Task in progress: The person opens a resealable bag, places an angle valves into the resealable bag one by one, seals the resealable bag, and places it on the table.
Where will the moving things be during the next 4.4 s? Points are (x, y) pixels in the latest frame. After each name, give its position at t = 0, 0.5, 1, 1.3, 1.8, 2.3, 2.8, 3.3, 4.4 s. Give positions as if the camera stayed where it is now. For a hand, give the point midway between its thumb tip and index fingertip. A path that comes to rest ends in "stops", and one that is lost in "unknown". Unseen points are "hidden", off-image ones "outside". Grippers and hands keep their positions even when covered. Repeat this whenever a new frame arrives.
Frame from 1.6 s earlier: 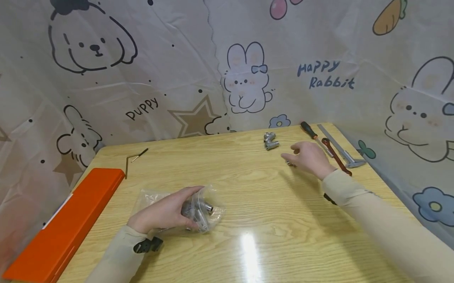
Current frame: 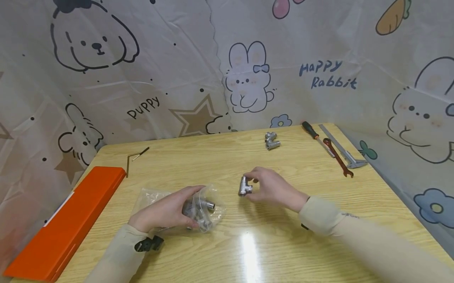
silver angle valve: (245, 187) (205, 205) hidden hidden hidden hidden hidden hidden hidden
silver angle valve: (272, 145) (272, 145) (272, 145) (272, 145) (272, 145) (269, 145) (275, 150) (240, 189) hidden
right hand: (245, 185) (201, 205) (210, 199) (246, 167) (274, 149) (271, 147) (275, 152) (242, 188) (194, 209)

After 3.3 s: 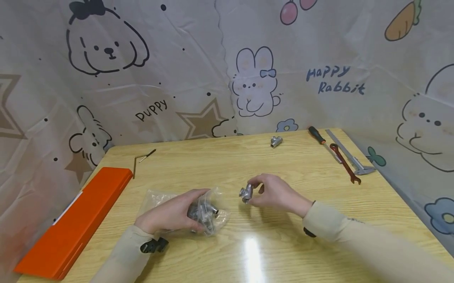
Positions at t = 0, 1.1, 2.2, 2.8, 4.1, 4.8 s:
silver angle valve: (276, 141) (276, 141) (276, 141) (275, 141) (218, 202) hidden
right hand: (247, 192) (199, 212) (281, 142) (274, 144) (221, 202) (211, 204)

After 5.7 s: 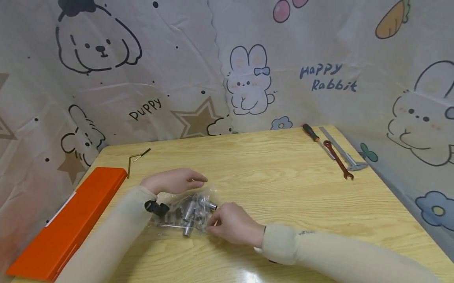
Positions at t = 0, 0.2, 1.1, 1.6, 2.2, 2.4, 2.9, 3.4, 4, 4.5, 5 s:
clear resealable plastic bag: (186, 212) (187, 213) (219, 184) (246, 183) (246, 183) (247, 184) (251, 186) (252, 189) stops
left hand: (206, 183) (214, 185) (193, 146) (212, 155) (211, 159) (210, 160) (210, 162) (216, 164) (221, 168) stops
right hand: (208, 228) (210, 230) (257, 161) (274, 149) (274, 154) (279, 156) (282, 160) (256, 157) (230, 168) (233, 171) (243, 167)

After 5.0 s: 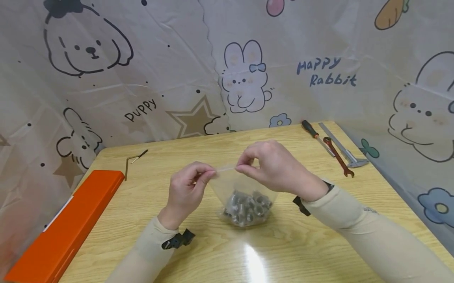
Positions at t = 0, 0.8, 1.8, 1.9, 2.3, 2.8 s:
clear resealable plastic bag: (245, 194) (243, 194) (245, 195) (245, 195) (246, 205) (248, 223)
left hand: (215, 172) (211, 170) (212, 170) (212, 170) (212, 182) (219, 171)
right hand: (237, 169) (253, 168) (273, 167) (274, 167) (291, 183) (272, 169)

